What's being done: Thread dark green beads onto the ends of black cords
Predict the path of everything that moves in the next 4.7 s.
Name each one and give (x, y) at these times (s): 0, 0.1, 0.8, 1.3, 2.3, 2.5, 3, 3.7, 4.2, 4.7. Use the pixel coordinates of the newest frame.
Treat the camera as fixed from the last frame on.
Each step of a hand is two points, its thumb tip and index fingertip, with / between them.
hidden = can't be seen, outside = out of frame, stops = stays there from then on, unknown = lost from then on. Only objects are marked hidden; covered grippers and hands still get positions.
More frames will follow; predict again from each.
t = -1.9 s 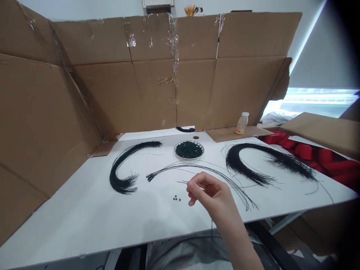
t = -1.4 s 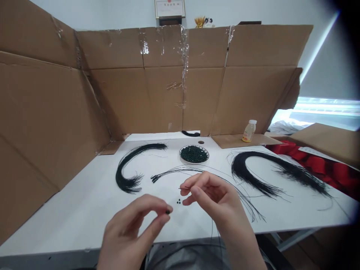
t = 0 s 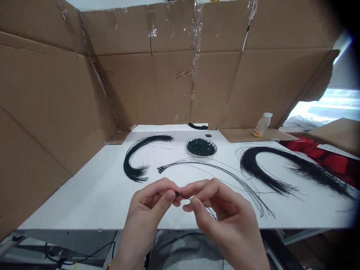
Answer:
black cord: (211, 212) (212, 213) (212, 212) (211, 212) (232, 223) (241, 217) (253, 210) (258, 211) (243, 213) (204, 192)
dark green bead: (177, 194) (177, 194) (182, 196) (184, 197) (205, 183) (217, 179) (231, 172) (237, 170) (217, 175) (191, 188)
dark green bead: (186, 192) (186, 192) (186, 192) (186, 192) (186, 192) (186, 192) (186, 192) hidden hidden (176, 180)
left hand: (177, 188)/(179, 192) (178, 189)/(179, 193) (181, 189)/(184, 197) (183, 190)/(186, 198) unknown
right hand: (187, 200)/(197, 210) (186, 202)/(195, 211) (191, 200)/(194, 210) (190, 203)/(192, 209) (206, 183)/(208, 192) (219, 177)/(220, 185) (233, 171)/(234, 180) (240, 169)/(241, 179) (219, 174)/(219, 182) (192, 186)/(195, 196)

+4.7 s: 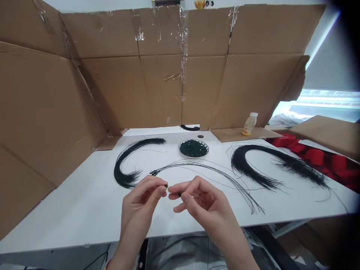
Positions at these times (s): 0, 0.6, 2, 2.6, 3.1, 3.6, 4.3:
black cord: (192, 197) (198, 209) (199, 214) (203, 209) (206, 211) (199, 205) (199, 206)
dark green bead: (179, 194) (179, 198) (178, 201) (182, 202) (185, 206) hidden hidden
dark green bead: (166, 186) (170, 195) (175, 199) (179, 200) (182, 205) hidden hidden
left hand: (165, 184)/(168, 188) (165, 196)/(171, 195) (172, 199)/(174, 202) (177, 201)/(177, 205) (181, 206)/(180, 210) (182, 205)/(177, 211) (181, 202)/(176, 208)
right hand: (180, 192)/(184, 202) (177, 198)/(188, 210) (179, 205)/(186, 214) (182, 202)/(185, 212) (182, 206)/(182, 213) (183, 206)/(186, 213) (181, 200)/(185, 212)

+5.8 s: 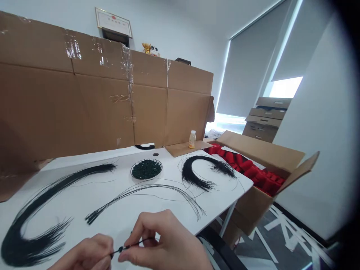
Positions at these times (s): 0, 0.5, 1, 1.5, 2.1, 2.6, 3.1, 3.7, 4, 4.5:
black cord: (141, 241) (145, 237) (135, 236) (115, 255) (111, 258) (113, 260) outside (133, 258) stops
dark green bead: (121, 249) (132, 243) hidden hidden hidden hidden (130, 268) (129, 252) (126, 254) (129, 256)
dark green bead: (119, 250) (128, 245) hidden hidden hidden hidden hidden hidden hidden hidden
dark green bead: hidden hidden hidden (96, 258) (92, 263) (92, 267) (93, 265) (97, 253) (97, 251) (96, 256)
right hand: outside/(127, 252) (121, 265)/(119, 249) (115, 246)/(123, 247) (105, 258)/(124, 265) (105, 258)/(119, 269) (102, 266)/outside outside (106, 256)/(115, 263) (103, 264)/(113, 267) (100, 263)/(115, 262)

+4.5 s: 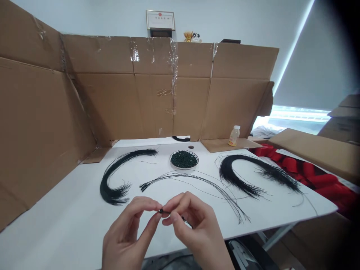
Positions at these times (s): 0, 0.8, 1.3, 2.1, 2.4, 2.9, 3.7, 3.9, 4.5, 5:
black cord: (189, 225) (188, 221) (193, 217) (193, 216) (191, 217) (191, 211) (192, 207) (193, 206) (219, 197) (218, 197)
dark green bead: (185, 221) (189, 217) (190, 214) (194, 218) (195, 220) hidden hidden hidden hidden hidden
dark green bead: (161, 211) (165, 212) (170, 212) (180, 213) (183, 213) (178, 209) (181, 208) hidden hidden hidden
left hand: (160, 211)/(157, 211) (162, 211)/(159, 213) (170, 211)/(169, 215) (173, 208)/(172, 218) (171, 208)/(169, 216) (171, 207)/(169, 216) (171, 208)/(171, 214) (171, 207)/(171, 214) (174, 206)/(177, 200) (176, 208)/(181, 213)
right hand: (165, 217)/(175, 221) (167, 213)/(171, 220) (170, 213)/(170, 218) (179, 216)/(178, 214) (171, 217)/(173, 216) (174, 215)/(175, 213) (179, 210)/(180, 211) (179, 208)/(180, 211) (201, 188)/(202, 194) (200, 188)/(201, 194)

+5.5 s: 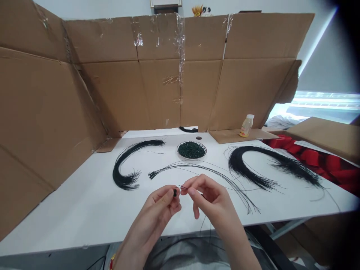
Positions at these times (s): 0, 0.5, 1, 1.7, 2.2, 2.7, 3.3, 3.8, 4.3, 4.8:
black cord: (204, 219) (207, 213) (212, 217) (212, 218) (212, 218) (207, 214) (209, 217) (209, 218) (210, 223) (213, 224)
dark green bead: hidden (202, 207) (209, 214) (206, 215) (206, 216) hidden hidden hidden hidden hidden
dark green bead: hidden (200, 204) (205, 212) (201, 215) (201, 215) (199, 210) (204, 214) (204, 215) (205, 220) (208, 221)
dark green bead: (175, 192) (171, 198) (174, 204) (175, 205) (175, 206) (181, 204) (185, 207) (185, 208) (185, 211) (187, 213)
dark green bead: (174, 196) (171, 202) (173, 207) hidden hidden hidden (170, 205) (171, 205) (171, 206) (172, 208)
left hand: (175, 187)/(180, 194) (171, 192)/(178, 200) (171, 198)/(179, 203) (174, 199)/(181, 205) (174, 201)/(180, 208) (180, 201)/(180, 191) (172, 193)/(172, 188) (173, 198)/(168, 188) (173, 201)/(165, 190) (173, 203)/(165, 192)
right hand: (186, 188)/(189, 197) (184, 197)/(190, 209) (186, 208)/(195, 217) (186, 214)/(193, 220) (186, 214)/(193, 220) (182, 205)/(185, 214) (183, 204)/(191, 216) (183, 205)/(192, 219) (180, 210)/(193, 223) (181, 213)/(196, 225)

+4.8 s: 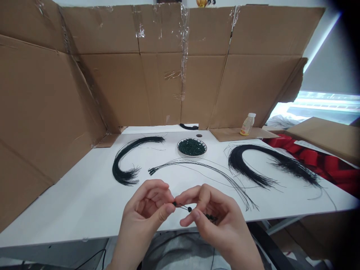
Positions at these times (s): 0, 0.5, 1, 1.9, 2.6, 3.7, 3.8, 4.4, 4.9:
black cord: (216, 221) (217, 218) (218, 217) (217, 225) (216, 225) (215, 224) (215, 224) (204, 203) (207, 199)
dark green bead: (211, 218) hidden hidden (208, 222) (209, 221) (205, 220) (204, 220) hidden hidden
dark green bead: (190, 209) (192, 205) (192, 204) (189, 211) (187, 211) (186, 212) (185, 212) (186, 200) (187, 192)
dark green bead: (174, 204) (177, 206) (176, 206) (175, 204) (177, 204) (175, 205) (175, 205) (180, 199) (184, 191)
left hand: (176, 199)/(167, 188) (180, 201)/(167, 194) (176, 204)/(167, 194) (174, 199)/(165, 193) (178, 199)/(167, 196) (175, 200)/(166, 196) (175, 201)/(166, 193) (180, 197)/(178, 202) (178, 191)/(177, 196)
right hand: (184, 209)/(199, 221) (191, 201)/(200, 215) (191, 201)/(201, 215) (184, 222)/(201, 227) (182, 212)/(200, 225) (181, 213)/(199, 225) (180, 216)/(198, 228) (179, 204)/(184, 206) (186, 192)/(189, 200)

